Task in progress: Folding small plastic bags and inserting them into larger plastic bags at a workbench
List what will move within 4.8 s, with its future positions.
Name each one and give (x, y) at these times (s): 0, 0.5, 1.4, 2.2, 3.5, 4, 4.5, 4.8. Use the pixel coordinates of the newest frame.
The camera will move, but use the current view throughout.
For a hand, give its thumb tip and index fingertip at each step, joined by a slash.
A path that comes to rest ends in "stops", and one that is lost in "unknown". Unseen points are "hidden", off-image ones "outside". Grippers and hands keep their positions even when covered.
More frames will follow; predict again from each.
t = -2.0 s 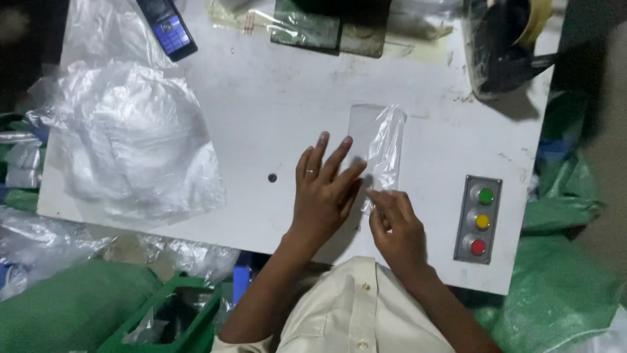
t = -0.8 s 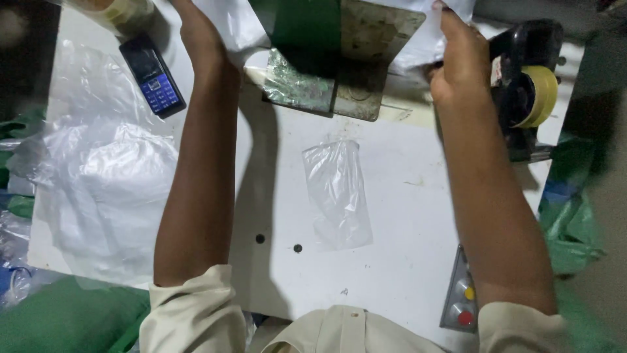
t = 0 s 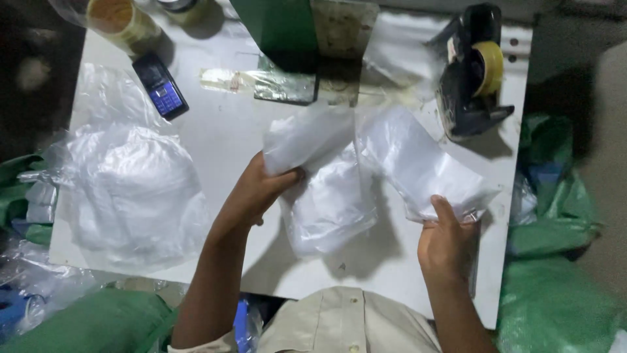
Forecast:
stack of small clear plastic bags: (423, 165) (445, 254) (352, 324) (357, 304) (370, 284) (339, 296) (346, 266) (372, 262)
stack of small clear plastic bags: (318, 176) (330, 188) (328, 194) stops
larger clear plastic bag: hidden hidden hidden hidden (238, 240) (318, 256) (334, 256) (387, 262)
left hand: (306, 179)/(297, 149) (369, 253)/(365, 238) outside (341, 301)/(314, 289) (268, 261)/(265, 256) (320, 271)/(322, 279) (370, 288)/(360, 283) (406, 306)/(411, 296)
right hand: (435, 192)/(465, 178) (474, 301)/(468, 293) outside/(384, 300) (370, 312)/(373, 296) (365, 292)/(379, 277) (356, 301)/(334, 274) (384, 301)/(391, 315) (426, 291)/(419, 275)

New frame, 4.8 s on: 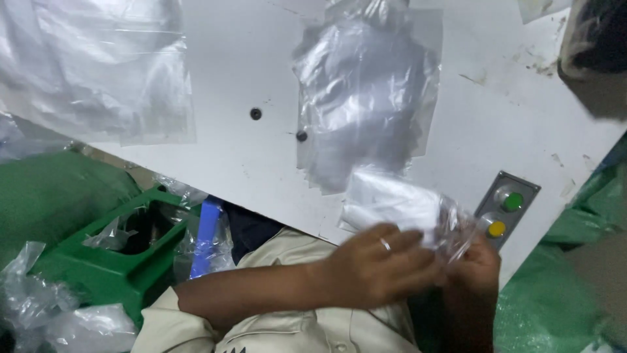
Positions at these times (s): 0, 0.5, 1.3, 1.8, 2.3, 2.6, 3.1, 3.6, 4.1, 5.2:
stack of small clear plastic bags: (394, 206) (417, 207) (386, 216) (382, 237) (387, 237) (395, 254) (321, 198) (335, 199) (368, 258) hidden
stack of small clear plastic bags: (364, 100) (364, 100) (364, 100) (364, 100) (364, 100) (364, 100) (364, 100) (364, 100) (364, 100) (357, 116)
larger clear plastic bag: (409, 211) (422, 203) (388, 213) (382, 235) (387, 236) (395, 254) (321, 198) (335, 199) (368, 258) hidden
left hand: (433, 274)/(444, 264) (408, 190)/(422, 182) (387, 198)/(374, 189) (375, 213)/(372, 206) (368, 209)/(367, 211) (376, 259)/(375, 250) (331, 248)/(323, 237) (353, 262)/(347, 245) (350, 258)/(343, 249) (358, 97)/(293, 51)
right hand: (436, 253)/(435, 234) (440, 220)/(480, 196) (368, 257)/(395, 237) (405, 228)/(400, 217) (400, 216)/(410, 218) (526, 191)/(527, 192) outside (467, 222)/(460, 237) (364, 265)/(367, 229) (345, 188)/(374, 137)

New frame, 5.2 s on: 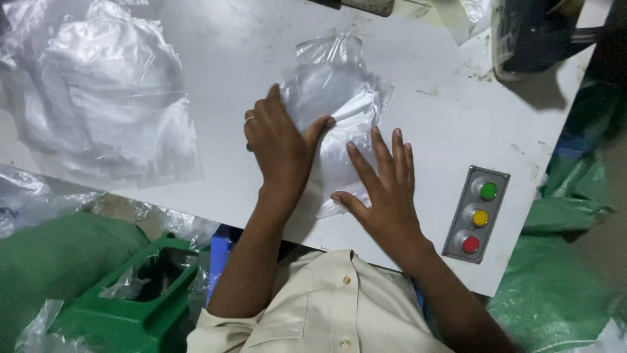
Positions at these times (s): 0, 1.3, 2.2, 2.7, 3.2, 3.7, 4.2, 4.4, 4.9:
stack of small clear plastic bags: (335, 132) (368, 232) (400, 206) (392, 200) (368, 201) (339, 220) (359, 197) (370, 189) (362, 205)
larger clear plastic bag: hidden hidden (162, 111) (203, 118) (311, 191) (315, 197) (363, 197) (374, 186) (367, 202)
left hand: (332, 116)/(274, 88) (356, 243)/(361, 235) (192, 150)/(177, 153) (229, 157)/(225, 155) (309, 180)/(312, 199) (360, 216)/(347, 209) (376, 231)/(381, 209) (374, 220)/(375, 185) (358, 200)/(358, 193)
right hand: (334, 194)/(349, 145) (363, 262)/(388, 205) (389, 208)/(401, 194) (380, 210)/(387, 195) (355, 212)/(363, 203) (348, 217)/(351, 195) (398, 222)/(388, 197) (383, 213)/(396, 189) (364, 252)/(370, 223)

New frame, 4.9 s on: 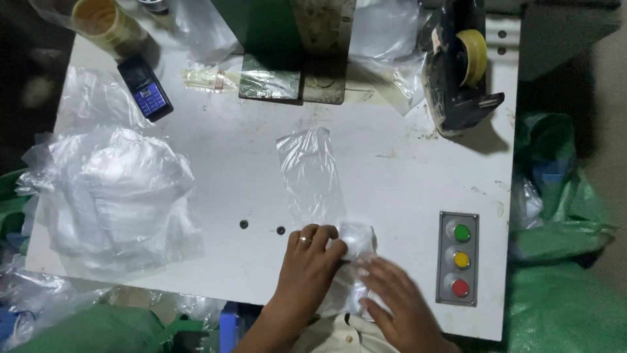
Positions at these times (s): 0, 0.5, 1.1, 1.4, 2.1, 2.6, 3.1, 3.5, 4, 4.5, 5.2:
stack of small clear plastic bags: (348, 260) (340, 289) (339, 297) (319, 270) (326, 259) (361, 284) outside hidden hidden hidden hidden
larger clear plastic bag: (350, 257) (340, 289) (339, 297) (319, 270) (326, 259) (361, 284) outside hidden hidden hidden hidden
small clear plastic bag: (400, 83) (400, 83) (400, 83) (400, 83) (400, 83) (400, 83) (400, 83) (400, 83) (400, 83) (400, 83) (365, 84)
left hand: (342, 256)/(340, 250) (338, 271)/(332, 257) (337, 278)/(332, 274) (317, 300)/(308, 301) (344, 289)/(343, 289) (343, 266)/(335, 262) (333, 260)/(336, 252) (325, 240)/(326, 237) (285, 138)/(284, 129) (276, 138)/(276, 131) (271, 129)/(271, 127)
right hand: (355, 307)/(355, 277) (351, 283)/(348, 258) (357, 272)/(353, 249) (505, 115)/(519, 110) (419, 225)/(419, 245) (362, 273)/(369, 252) (602, 210)/outside (490, 193)/(498, 187) (354, 181)/(362, 175) (352, 178)/(357, 175) (358, 121)/(362, 120)

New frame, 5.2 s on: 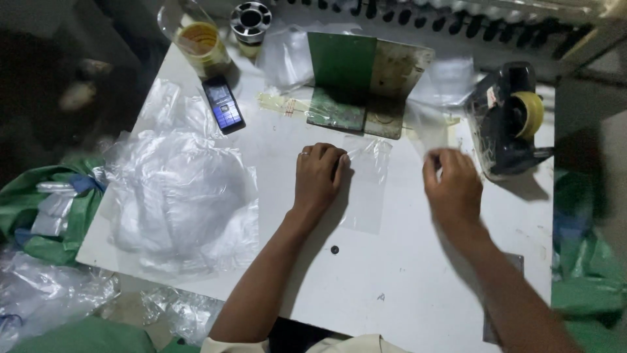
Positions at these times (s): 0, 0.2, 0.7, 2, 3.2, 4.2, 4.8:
small clear plastic bag: (427, 127) (391, 176) (376, 194) (376, 194) hidden hidden hidden
stack of small clear plastic bags: (446, 80) (446, 80) (446, 80) (475, 122) (390, 344) (408, 311) (439, 298)
stack of small clear plastic bags: (286, 57) (286, 57) (286, 57) (305, 63) (357, 195) stops
left hand: (346, 157)/(343, 156) (348, 155)/(342, 156) (309, 139)/(315, 130) (326, 70)/(283, 57) outside (398, 312)/(394, 276) (245, 254)/(232, 257)
right hand: (428, 158)/(431, 157) (376, 216)/(377, 212) (446, 137)/(453, 133) (482, 141)/(510, 137) (422, 350)/(416, 330) (406, 332)/(417, 291) (430, 296)/(432, 270)

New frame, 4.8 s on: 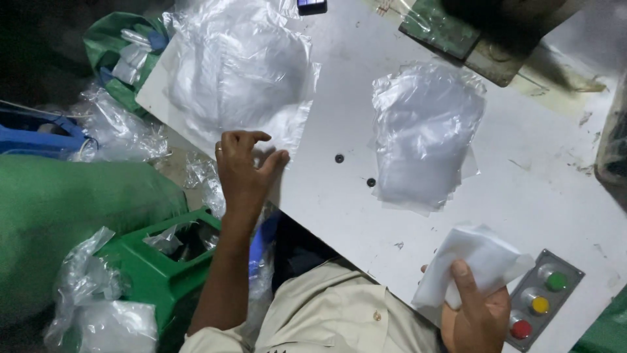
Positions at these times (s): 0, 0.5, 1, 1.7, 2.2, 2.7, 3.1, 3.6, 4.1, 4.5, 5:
stack of small clear plastic bags: (468, 270) (456, 268) (402, 262) (423, 257) (450, 251) (453, 253) (439, 259) (429, 254) (420, 280) (429, 285) (429, 246)
larger clear plastic bag: (282, 113) (293, 124) (372, 206) (412, 220) (453, 250) (458, 248) (444, 252) (432, 251) (420, 280) (429, 285) (429, 246)
left hand: (284, 148)/(271, 146) (273, 144)/(270, 147) (382, 227)/(382, 230) (441, 263)/(432, 252) (471, 283)/(482, 263) (446, 252)/(459, 238) (436, 242)/(444, 239) (426, 238)/(425, 231) (422, 254)/(415, 250) (426, 270)/(425, 263) (432, 286)/(430, 281)
right hand: (458, 263)/(472, 242) (447, 265)/(459, 249) (404, 263)/(413, 236) (426, 272)/(433, 239) (482, 280)/(481, 259) (462, 266)/(478, 248) (413, 299)/(433, 275) (398, 301)/(423, 271) (434, 278)/(435, 265) (460, 269)/(470, 248) outside

